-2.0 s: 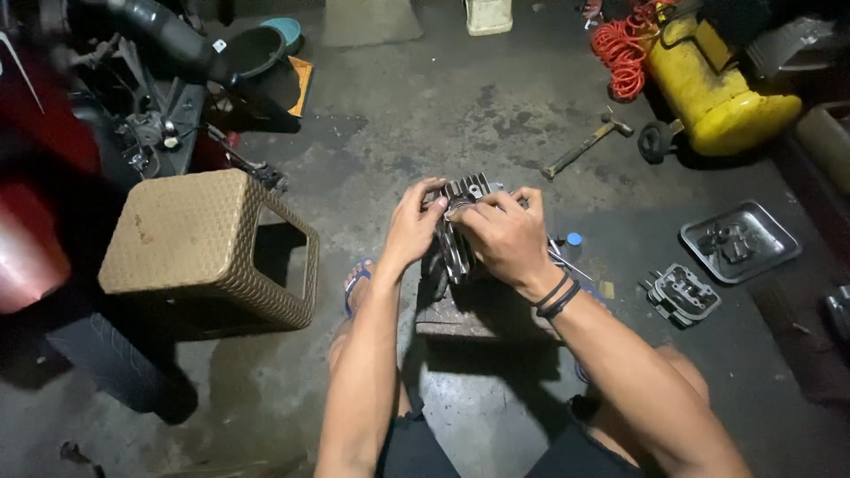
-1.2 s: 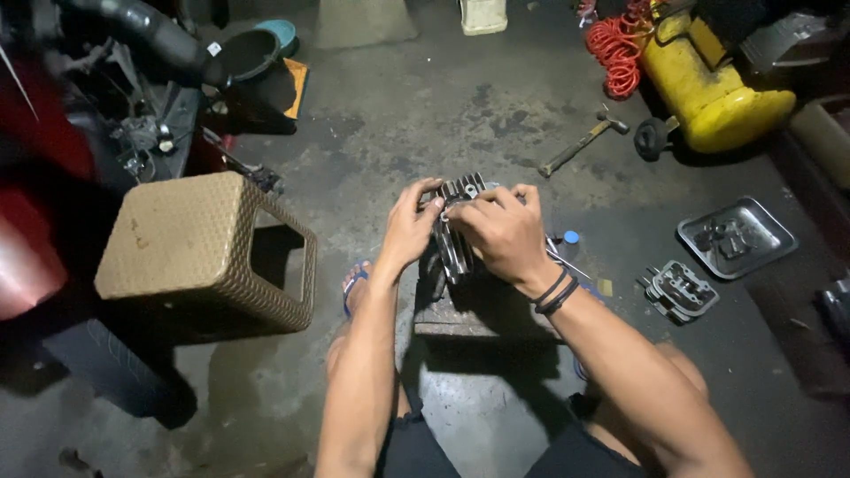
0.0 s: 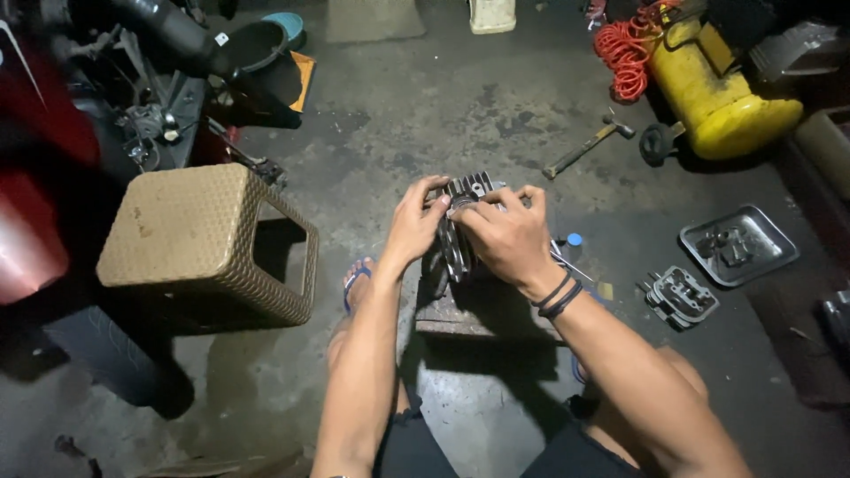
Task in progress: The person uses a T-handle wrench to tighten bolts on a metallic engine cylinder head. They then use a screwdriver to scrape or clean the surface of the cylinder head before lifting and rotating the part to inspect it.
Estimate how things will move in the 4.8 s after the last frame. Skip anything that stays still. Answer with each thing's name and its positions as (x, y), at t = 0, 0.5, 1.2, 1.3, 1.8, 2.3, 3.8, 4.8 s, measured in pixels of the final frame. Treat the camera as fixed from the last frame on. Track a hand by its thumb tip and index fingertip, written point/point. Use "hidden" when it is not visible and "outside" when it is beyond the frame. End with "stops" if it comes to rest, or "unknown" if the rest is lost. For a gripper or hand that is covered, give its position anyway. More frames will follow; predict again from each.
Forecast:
right hand: (459, 211)/(459, 215) (472, 213)/(468, 204) (491, 213)/(499, 208) (482, 217)/(489, 212) (459, 224)/(462, 217) stops

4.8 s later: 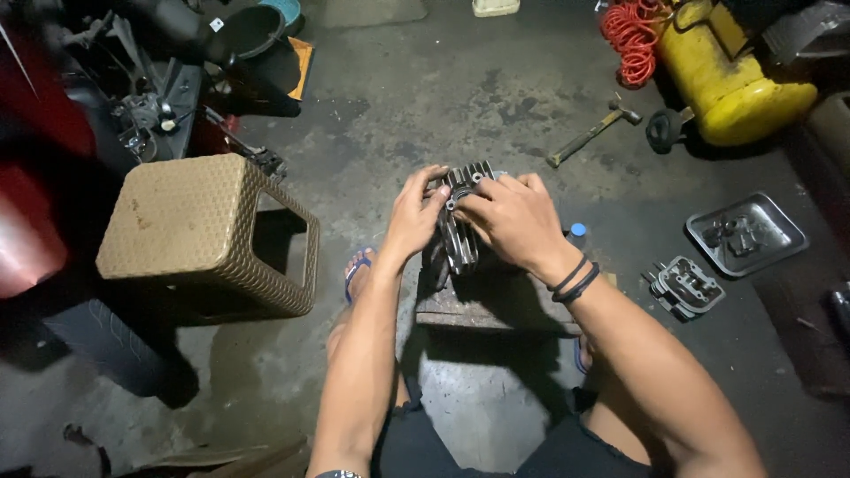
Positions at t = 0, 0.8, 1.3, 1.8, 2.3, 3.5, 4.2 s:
right hand: (462, 216)/(468, 210) (466, 219)/(474, 213) (458, 218)/(467, 215) (460, 233)/(470, 229) (473, 258)/(476, 252) (469, 255)/(479, 252) (468, 246)/(476, 241)

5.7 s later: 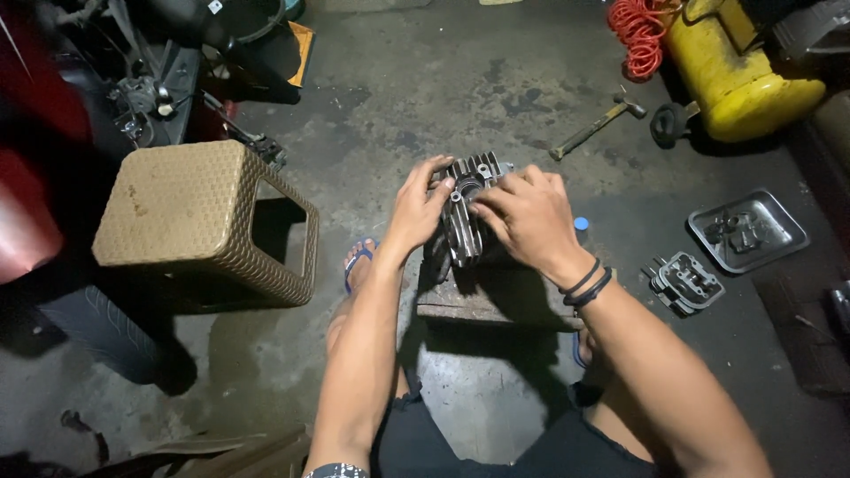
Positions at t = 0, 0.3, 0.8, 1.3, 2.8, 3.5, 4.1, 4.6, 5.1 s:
right hand: (476, 208)/(479, 200) (477, 227)/(484, 224) (477, 226)/(484, 224) (474, 225)/(486, 219) (472, 213)/(478, 210) (486, 262)/(489, 257) (485, 238)/(488, 236) (480, 249)/(485, 248) (517, 235)/(525, 230)

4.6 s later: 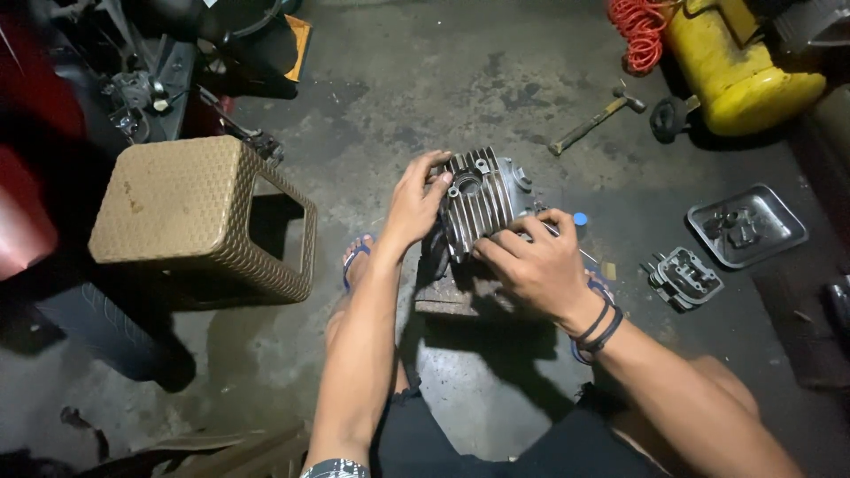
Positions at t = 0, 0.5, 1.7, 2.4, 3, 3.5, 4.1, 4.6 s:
T-handle wrench: (587, 255) (587, 255) (587, 255) (587, 255) (587, 255) (588, 245) (608, 156) (570, 170)
small thin metal screwdriver: (526, 235) (537, 236) (554, 209) (566, 215) (562, 221) (556, 224) (556, 224) hidden
right hand: (480, 246)/(485, 244) (518, 231)/(526, 226) (546, 208)/(538, 197) (573, 217)/(578, 212) (567, 222)/(575, 219) (576, 245)/(594, 236) (616, 187)/(623, 188) (512, 182)/(509, 179)

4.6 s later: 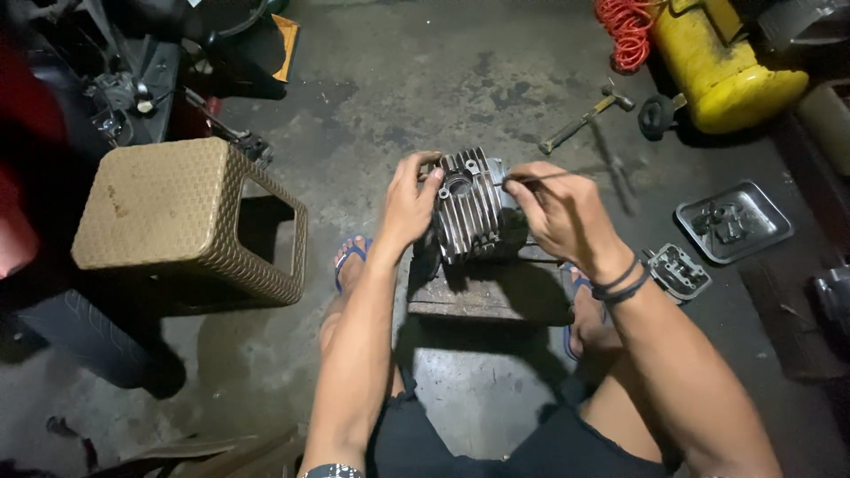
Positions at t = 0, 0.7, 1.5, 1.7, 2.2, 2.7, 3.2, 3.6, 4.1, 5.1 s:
T-handle wrench: (574, 173) (489, 169) (483, 166) (490, 171) (482, 167) (492, 171) (511, 181) (521, 177) (527, 189) (504, 177)
right hand: (511, 182)/(507, 179) (484, 190)/(482, 190) (483, 193)/(486, 194) (483, 194)/(486, 191) (487, 197)/(491, 199) (487, 197)/(491, 200) (490, 195)/(478, 189) (491, 196)/(481, 191) (489, 201)/(480, 194) (472, 198)/(466, 193)

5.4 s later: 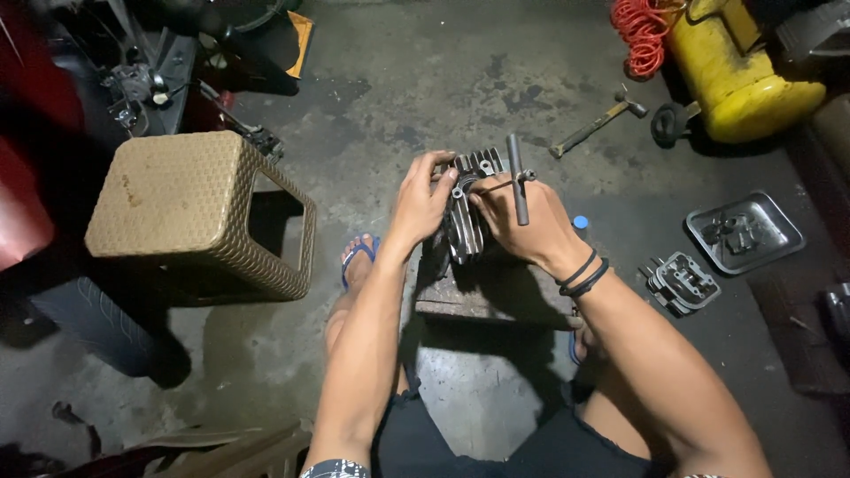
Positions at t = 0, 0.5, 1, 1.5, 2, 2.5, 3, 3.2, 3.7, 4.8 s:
T-handle wrench: (509, 183) (509, 176) (510, 178) (511, 178) (536, 171) (504, 181) (496, 195) (496, 195) (501, 193) (484, 193)
right hand: (479, 197)/(474, 192) (483, 195)/(474, 195) (480, 198)/(480, 196) (481, 205)/(478, 198) (480, 195)/(480, 186) (470, 204)/(470, 197) (470, 203)/(473, 204) (471, 206)/(471, 206) (473, 212)/(470, 208) (476, 218)/(483, 220)

